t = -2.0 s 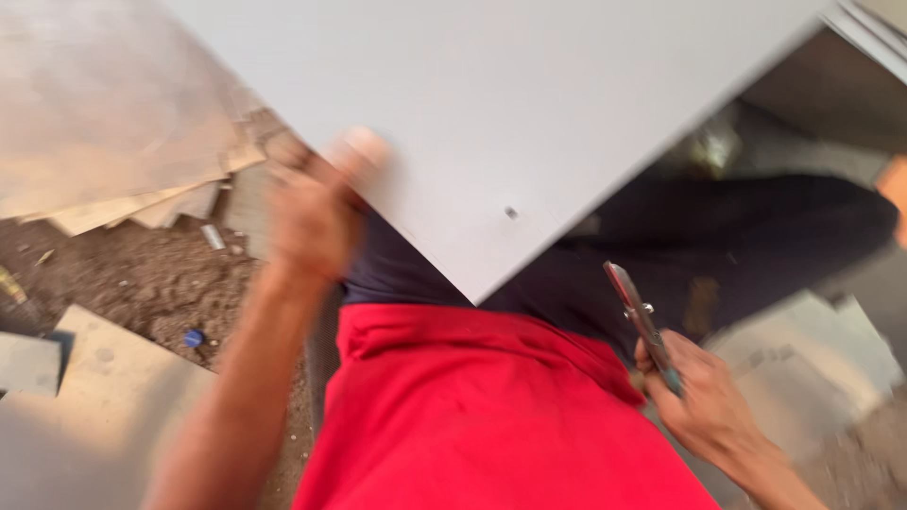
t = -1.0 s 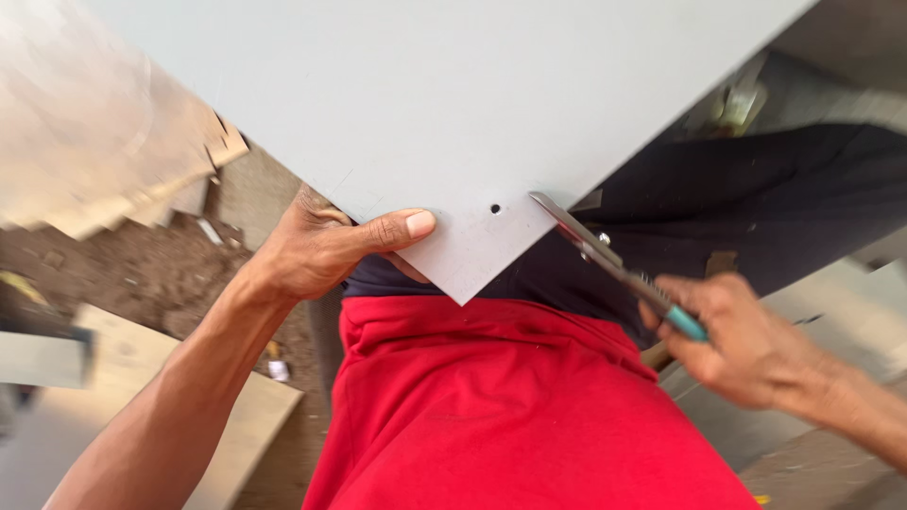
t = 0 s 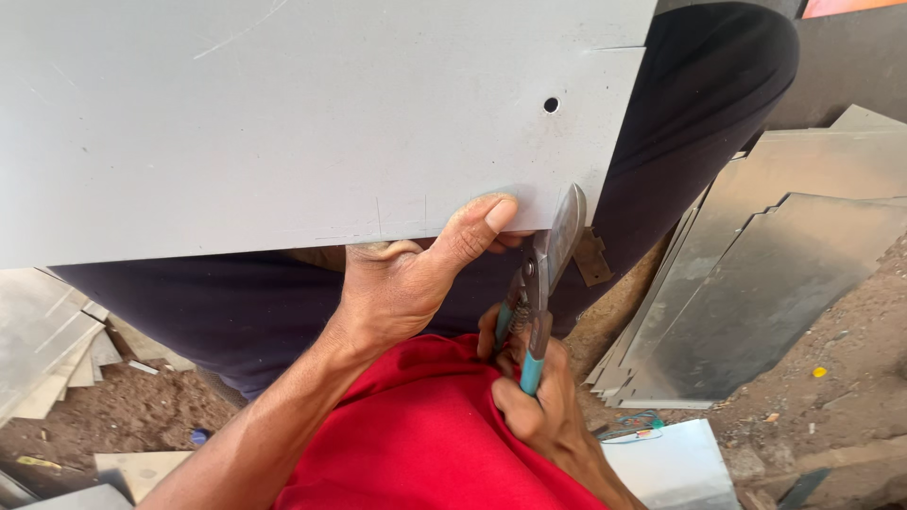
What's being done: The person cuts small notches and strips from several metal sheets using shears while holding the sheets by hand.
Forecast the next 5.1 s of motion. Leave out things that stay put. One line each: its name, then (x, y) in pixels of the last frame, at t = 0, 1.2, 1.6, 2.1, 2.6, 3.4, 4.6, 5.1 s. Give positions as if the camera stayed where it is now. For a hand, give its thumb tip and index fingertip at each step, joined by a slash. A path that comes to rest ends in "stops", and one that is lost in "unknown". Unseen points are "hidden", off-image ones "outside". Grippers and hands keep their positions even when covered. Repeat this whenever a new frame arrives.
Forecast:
large grey metal sheet: (312, 125) (224, 105) (212, 78) (201, 57) (332, 7) (420, 14) (129, 146) (142, 134)
teal-handled metal shears: (539, 290) (557, 246) (588, 269) (607, 258) (590, 256) (631, 245) (462, 258) (452, 257)
left hand: (497, 220)/(505, 201) (466, 276)/(465, 244) (642, 131)/(618, 93) (586, 176)/(578, 139) (634, 157)/(628, 154) (668, 174)/(670, 161) (251, 312)/(224, 262) (264, 336)/(264, 286)
right hand: (506, 393)/(486, 338) (506, 307)/(501, 294) (556, 337)/(553, 330) (568, 328)/(561, 319) (517, 345)/(503, 295) (551, 329)/(542, 324) (525, 326)/(504, 295) (508, 309)/(515, 299)

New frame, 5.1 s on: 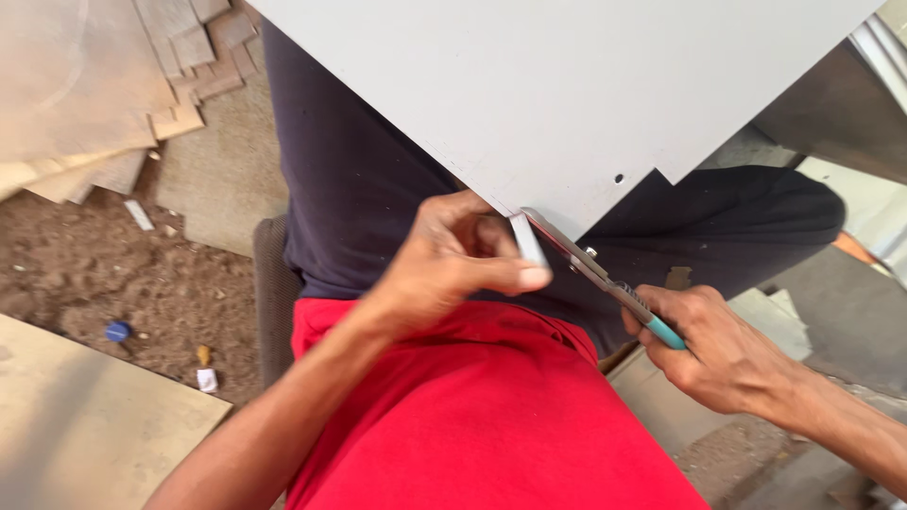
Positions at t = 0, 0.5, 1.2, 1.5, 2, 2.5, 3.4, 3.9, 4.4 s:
large grey metal sheet: (560, 88) (544, 80) (661, 86) (644, 72) (653, 80) (650, 79) (659, 76) (629, 64) (644, 79)
teal-handled metal shears: (607, 283) (651, 313) (654, 309) (656, 324) (665, 336) (655, 304) (675, 324) (634, 289) (613, 344)
left hand: (533, 272)/(532, 235) (518, 186)/(528, 196) (742, 238)/(748, 237) (700, 222)/(697, 216) (711, 232)/(713, 227) (731, 242)/(729, 234) (723, 240)/(716, 229) (720, 234)/(714, 217) (805, 294)/(768, 269)
right hand: (652, 340)/(651, 335) (639, 389)/(621, 351) (613, 376)/(599, 352) (624, 394)/(612, 349) (663, 408)/(654, 394) (603, 371)/(592, 349) (673, 406)/(660, 372) (576, 348)/(570, 335) (583, 401)/(574, 393)

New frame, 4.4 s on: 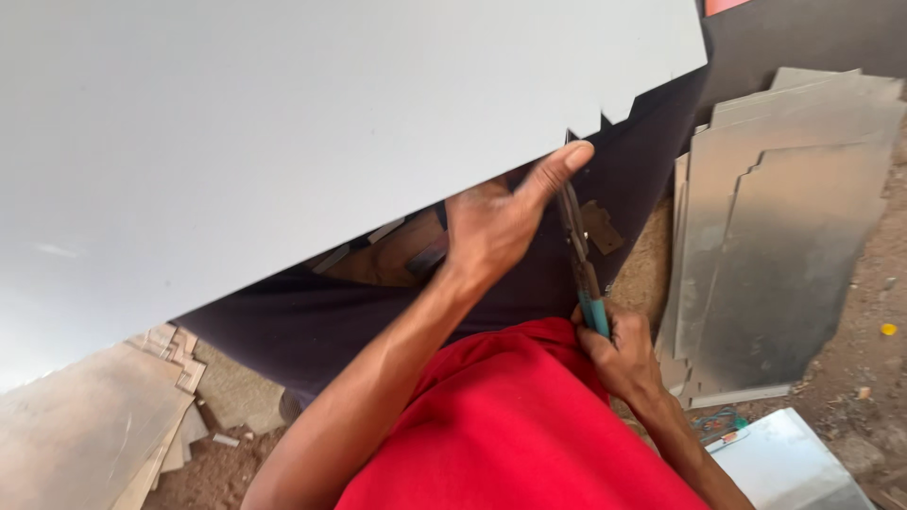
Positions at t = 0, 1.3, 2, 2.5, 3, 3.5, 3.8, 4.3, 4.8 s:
large grey metal sheet: (283, 135) (189, 206) (205, 176) (231, 169) (184, 247) (140, 294) (76, 360) (83, 345) (76, 339)
teal-handled metal shears: (581, 255) (410, 258) (506, 194) (552, 160) (516, 246) (318, 384) (233, 423) (130, 391) (181, 294)
left hand: (587, 154)/(564, 142) (330, 227)/(340, 204) (471, 111)/(470, 85) (506, 105)/(498, 82) (502, 187)/(478, 119) outside (130, 362)/(128, 349) (180, 320)/(192, 288) (170, 319)/(175, 301)
right hand: (588, 325)/(581, 320) (575, 285)/(552, 256) (512, 324)/(498, 294) (562, 262)/(564, 255) (575, 296)/(561, 268) (504, 306)/(486, 302) (468, 291)/(455, 292) (474, 241)/(443, 221) (483, 172)/(481, 165)

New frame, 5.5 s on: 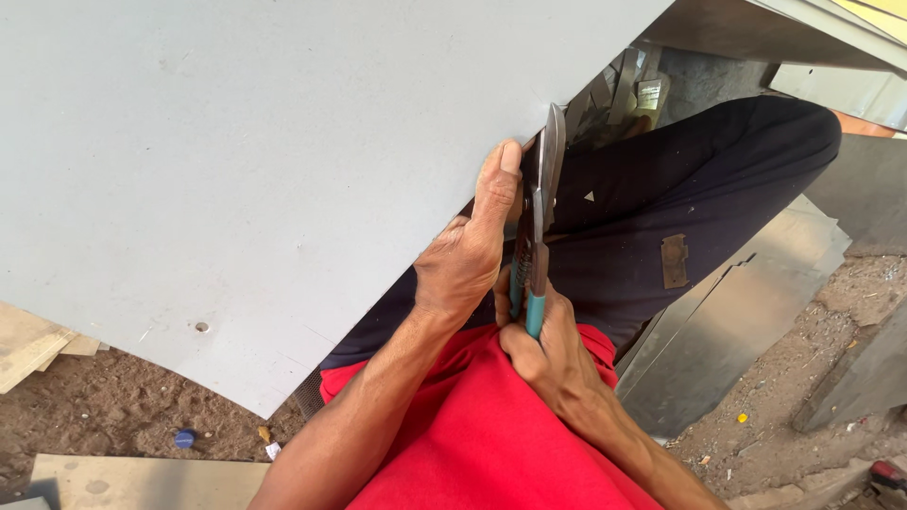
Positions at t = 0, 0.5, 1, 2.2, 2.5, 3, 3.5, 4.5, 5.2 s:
large grey metal sheet: (283, 163) (232, 183) (216, 170) (404, 127) (410, 121) (413, 139) (418, 125) (594, 133) (565, 145)
teal-handled metal shears: (539, 227) (597, 209) (622, 414) (622, 414) (622, 414) (622, 414) (622, 414) (761, 331) (749, 343)
small rusty metal marking gauge: (675, 261) (663, 258) (651, 255) (685, 242) (700, 237) hidden hidden (651, 332) (651, 332)
left hand: (505, 183)/(514, 152) (515, 111)/(515, 115) (196, 361)/(234, 311) (534, 228)/(525, 265) (540, 238)/(529, 267) (554, 243)/(541, 278) (483, 246)/(476, 241) (722, 256)/(711, 240) (732, 259)/(718, 249)
right hand: (512, 331)/(503, 303) (635, 267)/(648, 251) (649, 307)/(674, 289) (650, 247)/(638, 236) (728, 280)/(708, 254) (681, 203)/(681, 197) (629, 391)/(634, 352) (654, 411)/(627, 367) (637, 405)/(618, 390)

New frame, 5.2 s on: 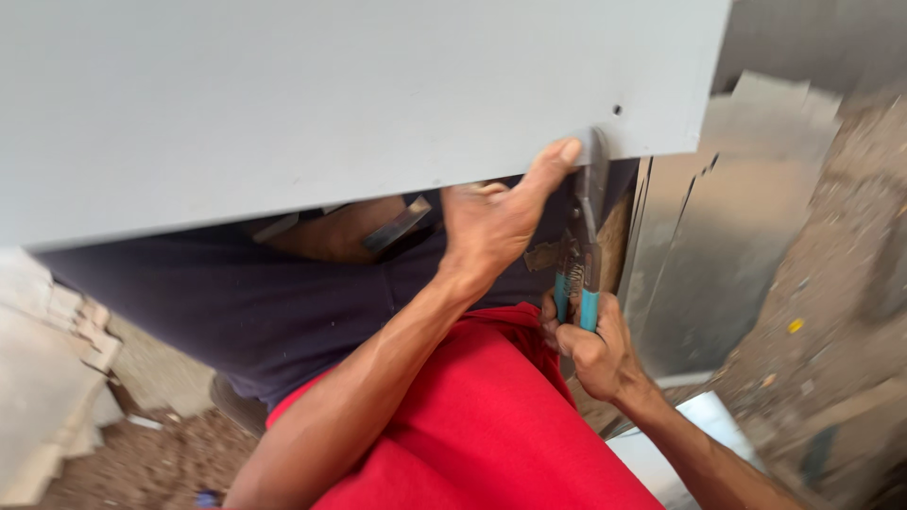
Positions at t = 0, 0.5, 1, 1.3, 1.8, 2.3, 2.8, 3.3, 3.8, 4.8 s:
large grey metal sheet: (333, 102) (168, 183) (76, 236) (79, 230) (54, 227) (65, 214) (71, 192) outside outside (181, 113)
teal-handled metal shears: (584, 241) (485, 314) (333, 338) (338, 346) (298, 347) (303, 331) (472, 331) (431, 272) (242, 283) (530, 227)
left hand: (569, 151)/(560, 144) (149, 287)/(149, 275) (191, 368)/(198, 354) (208, 373)/(214, 369) (200, 385)/(208, 378) (236, 389)/(239, 384) (156, 341)/(102, 335) (153, 356)/(194, 337) outside (416, 200)/(406, 185)
right hand: (564, 335)/(546, 325) (539, 357)/(515, 309) (432, 369)/(418, 318) (446, 357)/(439, 341) (417, 364)/(421, 347) (420, 353)/(427, 341) (532, 343)/(520, 341) (492, 276)/(465, 266) (387, 274)/(350, 252) (539, 332)/(510, 288)

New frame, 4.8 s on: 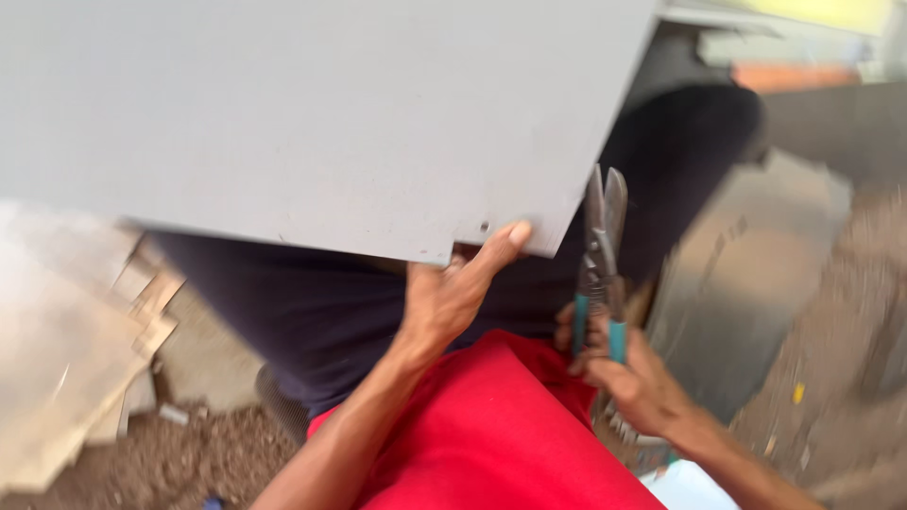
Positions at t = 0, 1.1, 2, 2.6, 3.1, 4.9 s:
large grey metal sheet: (326, 116) (435, 116) (276, 156) (217, 130) (164, 11) hidden
teal-handled metal shears: (599, 269) (605, 277) (513, 277) (544, 350) (513, 374) hidden
left hand: (514, 229)/(501, 214) (614, 223)/(605, 210) (400, 273)/(398, 257) (455, 237)/(442, 243) (226, 321)/(261, 301) outside
right hand: (590, 367)/(559, 323) (585, 343)/(569, 326) (578, 322)/(565, 300) (602, 378)/(600, 370) (419, 220)/(408, 223) unknown

